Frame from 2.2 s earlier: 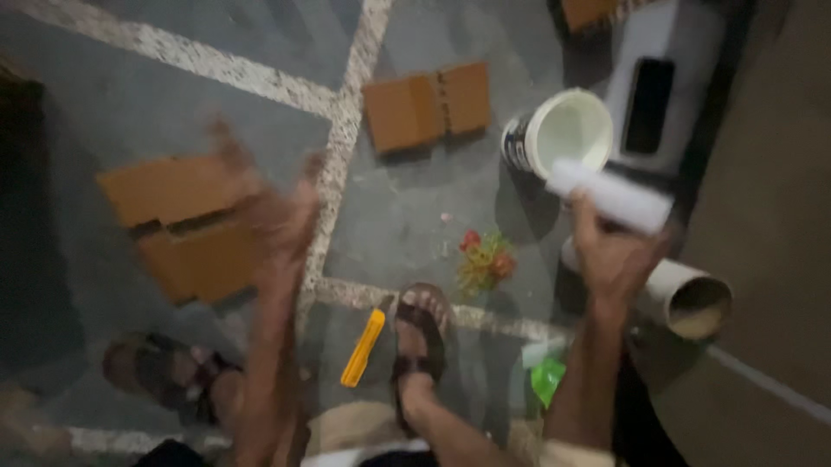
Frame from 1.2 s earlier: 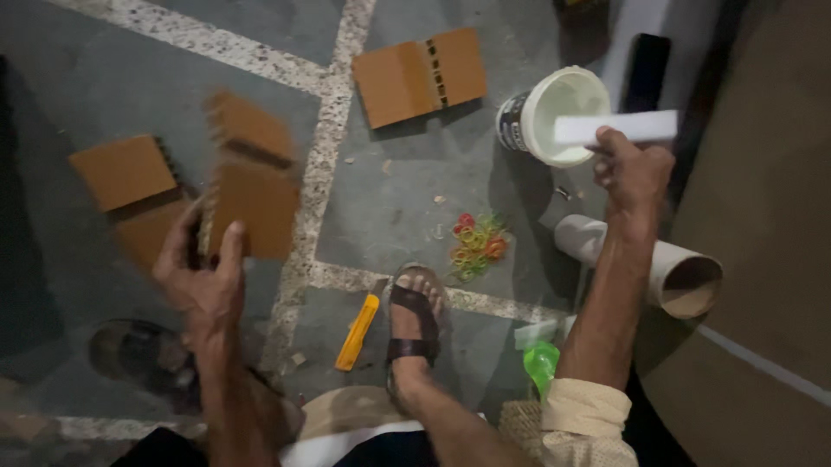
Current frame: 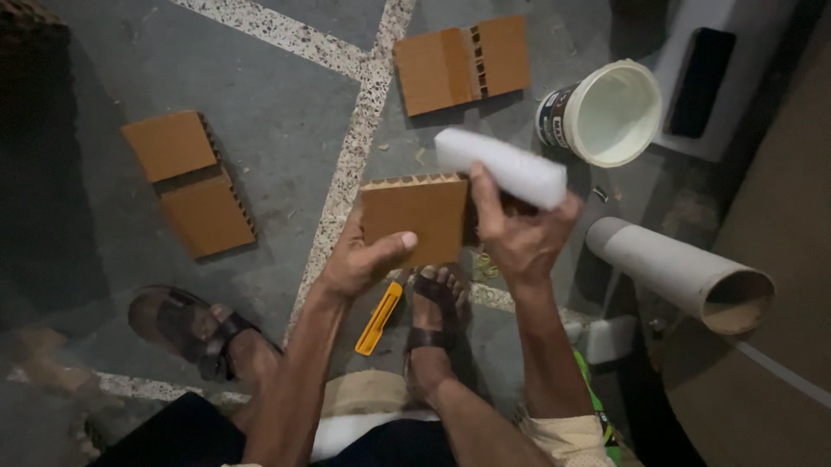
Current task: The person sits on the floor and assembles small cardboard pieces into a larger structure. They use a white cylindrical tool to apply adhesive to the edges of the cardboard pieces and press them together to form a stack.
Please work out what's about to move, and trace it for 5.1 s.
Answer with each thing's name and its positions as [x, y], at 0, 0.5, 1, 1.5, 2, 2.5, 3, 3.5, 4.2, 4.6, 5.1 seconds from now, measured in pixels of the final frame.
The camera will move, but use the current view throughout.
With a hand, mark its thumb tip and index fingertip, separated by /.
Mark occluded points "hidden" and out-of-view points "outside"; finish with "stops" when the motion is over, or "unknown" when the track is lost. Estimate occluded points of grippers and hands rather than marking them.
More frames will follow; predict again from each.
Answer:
white foam strip: [501, 167] [536, 215] [549, 270] [508, 254] [523, 191] [512, 266] [498, 255] [573, 215] [635, 113] [666, 121] [571, 203]
hinged honeycomb cardboard piece: [418, 221] [440, 204] [423, 175] [446, 179] [448, 199] [436, 183] [422, 179] [317, 26] stops
hinged honeycomb cardboard piece: [190, 182] [190, 182] [190, 182] [190, 182] [190, 182] [190, 182] [190, 182] [190, 182] [200, 170] [286, 154] [417, 149]
left hand: [409, 237]/[420, 199] [406, 234]/[415, 196] [379, 204]/[385, 178] [425, 209]/[428, 216] [437, 220]/[439, 215] [422, 208]/[421, 210] [410, 202]/[414, 196] [255, 193]/[140, 202] [180, 223]/[154, 225] [220, 221]/[247, 195] [383, 196]/[388, 168]
right hand: [483, 172]/[508, 162] [497, 218]/[521, 218] [511, 270]/[539, 257] [477, 243]/[493, 229] [499, 180]/[496, 188] [481, 263]/[499, 251] [471, 256]/[486, 245] [554, 222]/[591, 211] [622, 125]/[643, 114] [654, 122]/[658, 124] [544, 213]/[562, 194]

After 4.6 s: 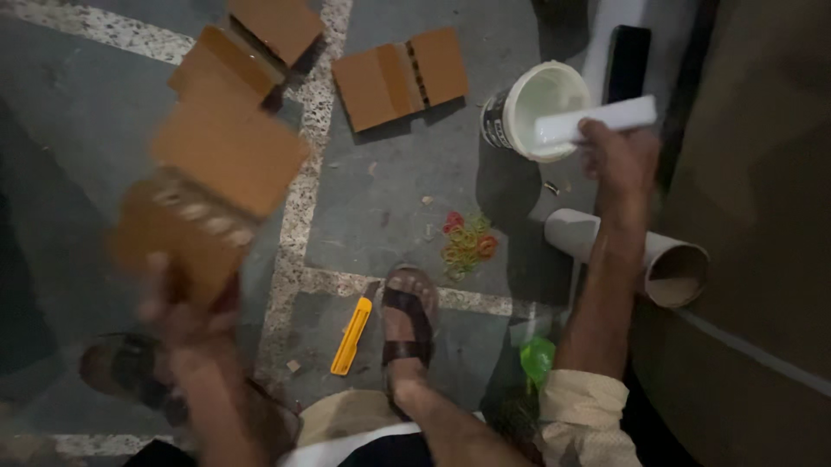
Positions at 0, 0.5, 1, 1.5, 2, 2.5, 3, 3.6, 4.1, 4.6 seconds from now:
white foam strip: [596, 121] [512, 209] [453, 174] [466, 238] [458, 260] [453, 199] [503, 247] [493, 219] [474, 239] [464, 214]
hinged honeycomb cardboard piece: [208, 197] [351, 176] [372, 212] [345, 206] [367, 196] [379, 213] [374, 206] [375, 204] [169, 21] outside
left hand: [163, 262]/[191, 231] [331, 219]/[335, 190] [367, 238]/[370, 224] [343, 230]/[348, 224] [372, 226]/[370, 197] [387, 235]/[391, 231] [378, 228]/[380, 218] [376, 227]/[354, 212] [167, 79]/[109, 72] outside
right hand: [586, 123]/[589, 124] [488, 221]/[504, 201] [434, 182]/[433, 180] [445, 249]/[463, 235] [432, 253]/[447, 231] [423, 195]/[445, 186] [460, 238]/[467, 231] [447, 227]/[443, 223] [451, 251]/[463, 236] [444, 229]/[456, 211]

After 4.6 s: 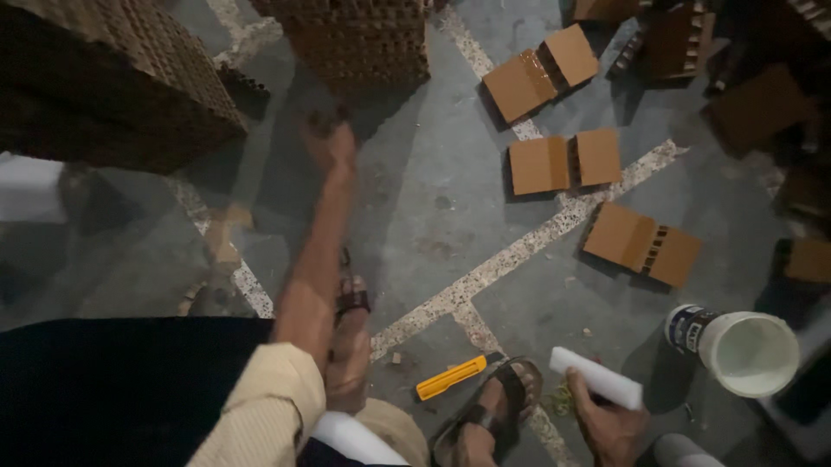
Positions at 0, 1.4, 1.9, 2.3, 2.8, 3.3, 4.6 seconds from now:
white foam strip: [596, 377] [604, 346] [611, 354] [597, 359] [808, 430] [763, 383] [671, 388]
stack of honeycomb cardboard pieces: hidden outside outside [389, 168] [398, 200] [468, 207] [468, 207]
hinged honeycomb cardboard piece: hidden hidden hidden hidden [378, 169] [529, 240] [585, 345]
left hand: [338, 99]/[306, 106] outside outside [381, 193]/[375, 187] [400, 219]/[345, 182] [490, 267]/[504, 224] [565, 353]/[578, 335]
right hand: [573, 375]/[588, 371] [572, 340]/[584, 341] [589, 342]/[594, 344] [580, 363]/[595, 366] [771, 412]/[797, 425] [748, 382]/[772, 379] [646, 376]/[665, 378]

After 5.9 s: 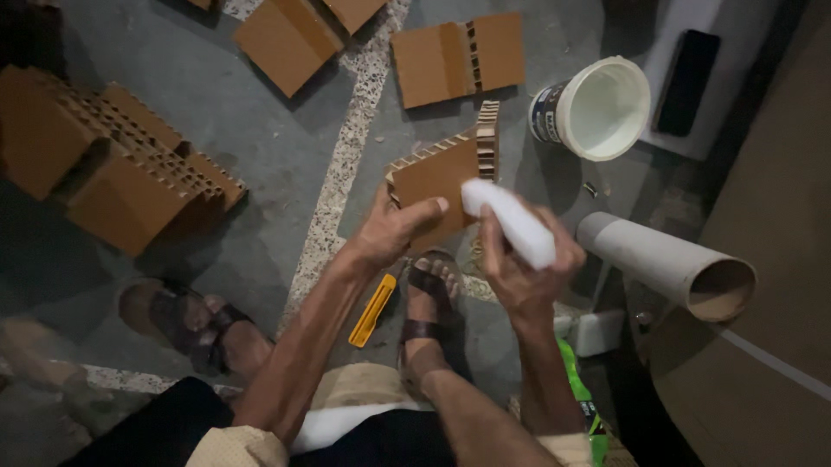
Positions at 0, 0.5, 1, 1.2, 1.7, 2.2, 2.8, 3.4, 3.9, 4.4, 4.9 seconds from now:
white foam strip: [509, 223] [503, 216] [521, 177] [502, 235] [510, 250] [652, 130] [713, 88] [626, 163] [497, 195] [485, 233] [580, 200]
hinged honeycomb cardboard piece: [449, 182] [438, 176] [448, 182] [437, 168] outside outside stops
hinged honeycomb cardboard piece: [88, 169] [88, 169] [88, 169] [88, 169] [88, 169] [105, 167] [96, 153] [376, 163] [437, 179] [421, 181] [406, 185]
left hand: [441, 205]/[420, 177] [433, 205]/[403, 174] [435, 205]/[413, 172] [430, 191]/[432, 168] [427, 74]/[373, 54] [174, 189]/[53, 191] [115, 207]/[86, 198] [334, 175]/[348, 160] [414, 220]/[412, 188] [398, 219]/[400, 189] [359, 198]/[370, 162]
right hand: [487, 208]/[507, 195] [478, 214]/[523, 203] [488, 174]/[550, 139] [481, 241]/[495, 221] [489, 254]/[501, 244] [624, 125]/[653, 117] [706, 89]/[750, 104] [616, 176]/[616, 172] [464, 201]/[532, 187] [466, 233]/[494, 217] [544, 215]/[558, 206]

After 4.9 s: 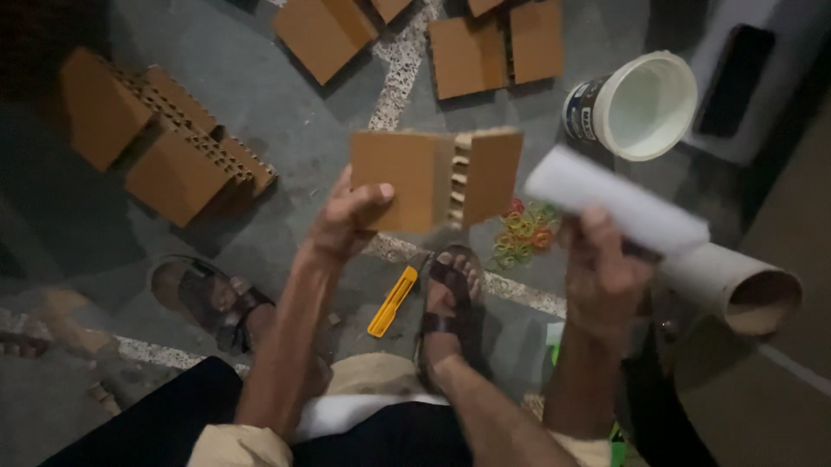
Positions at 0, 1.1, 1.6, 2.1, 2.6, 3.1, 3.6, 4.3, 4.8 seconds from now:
white foam strip: [615, 204] [540, 262] [499, 252] [515, 199] [495, 259] [520, 220] [580, 243] [652, 108] [742, 105]
hinged honeycomb cardboard piece: [435, 179] [432, 201] [441, 179] [449, 196] [436, 178] [442, 178] [428, 150] stops
left hand: [385, 189]/[398, 153] [400, 190]/[396, 171] [435, 191]/[427, 179] [447, 208]/[439, 189] [430, 193]/[420, 181] [437, 194]/[424, 179] [377, 186]/[303, 143] [208, 185]/[130, 177] [196, 176]/[113, 164]
right hand: [576, 217]/[592, 208] [515, 267]/[542, 249] [473, 246]/[495, 230] [490, 191]/[511, 194] [468, 265]/[472, 257] [488, 222]/[492, 226] [545, 238]/[566, 232] [637, 114]/[656, 101] [725, 107]/[733, 113]

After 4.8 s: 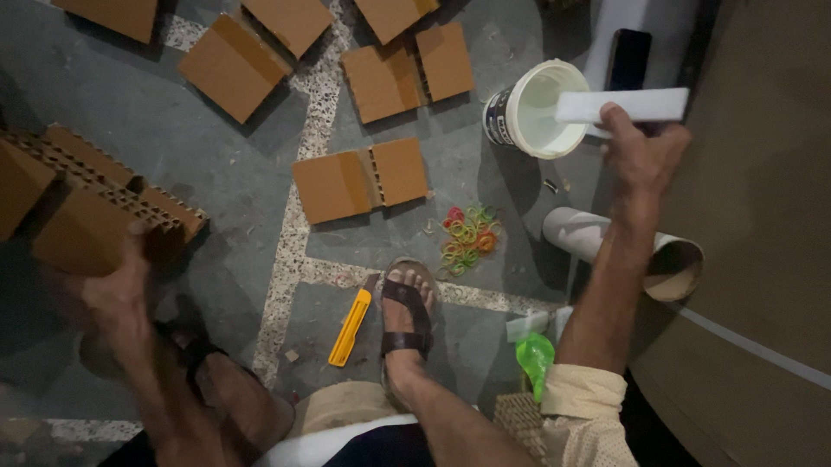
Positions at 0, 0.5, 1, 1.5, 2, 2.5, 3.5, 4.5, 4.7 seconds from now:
white foam strip: [622, 106] [583, 130] [588, 191] [481, 229] [460, 243] [541, 176] [478, 282] [471, 214] [460, 232]
hinged honeycomb cardboard piece: [55, 210] [42, 195] [317, 197] [379, 220] [374, 215] [372, 217] [380, 221] [390, 221] [384, 214]
left hand: [134, 239]/[40, 240] [122, 234]/[27, 252] [288, 205]/[298, 193] [385, 249]/[379, 207] [367, 250]/[351, 209] [332, 221]/[361, 185] [369, 216]/[362, 193] [392, 230]/[378, 211] [389, 226]/[375, 205]
right hand: [608, 110]/[618, 114] [577, 133]/[582, 132] [589, 208]/[578, 205] [451, 229]/[480, 222] [445, 249]/[449, 244] [500, 182]/[551, 167] [452, 288]/[517, 277] [451, 209]/[438, 216] [426, 231]/[429, 236]

